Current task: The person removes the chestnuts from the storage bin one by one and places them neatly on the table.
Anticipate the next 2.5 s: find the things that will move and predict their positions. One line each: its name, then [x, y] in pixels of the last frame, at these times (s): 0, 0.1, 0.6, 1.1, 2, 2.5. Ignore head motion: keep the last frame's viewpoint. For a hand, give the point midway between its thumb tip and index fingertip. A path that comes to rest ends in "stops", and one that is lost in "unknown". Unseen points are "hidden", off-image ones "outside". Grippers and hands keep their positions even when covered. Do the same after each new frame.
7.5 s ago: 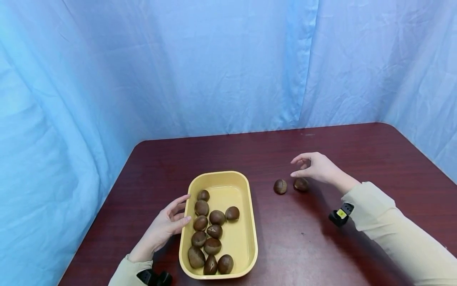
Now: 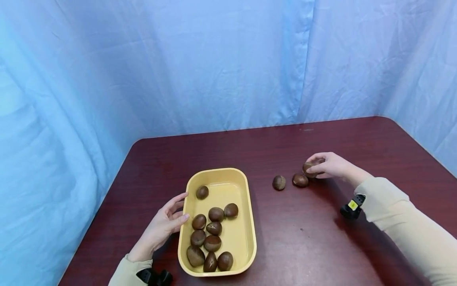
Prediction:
large brown chestnut: [311, 169] [313, 172] [320, 177] [322, 178] stops
right hand: [308, 167] [311, 170] [318, 175] [320, 175] [330, 172] [325, 159]

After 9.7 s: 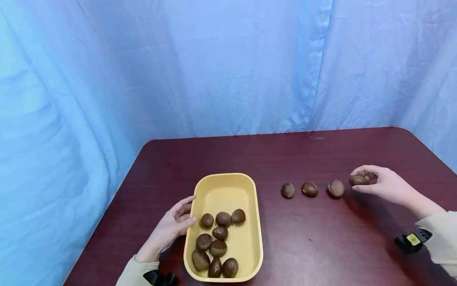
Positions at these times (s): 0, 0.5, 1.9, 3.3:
brown chestnut: [358, 181] [367, 185] [359, 187] [359, 189]
right hand: [353, 181] [362, 186] [356, 186] [315, 165]

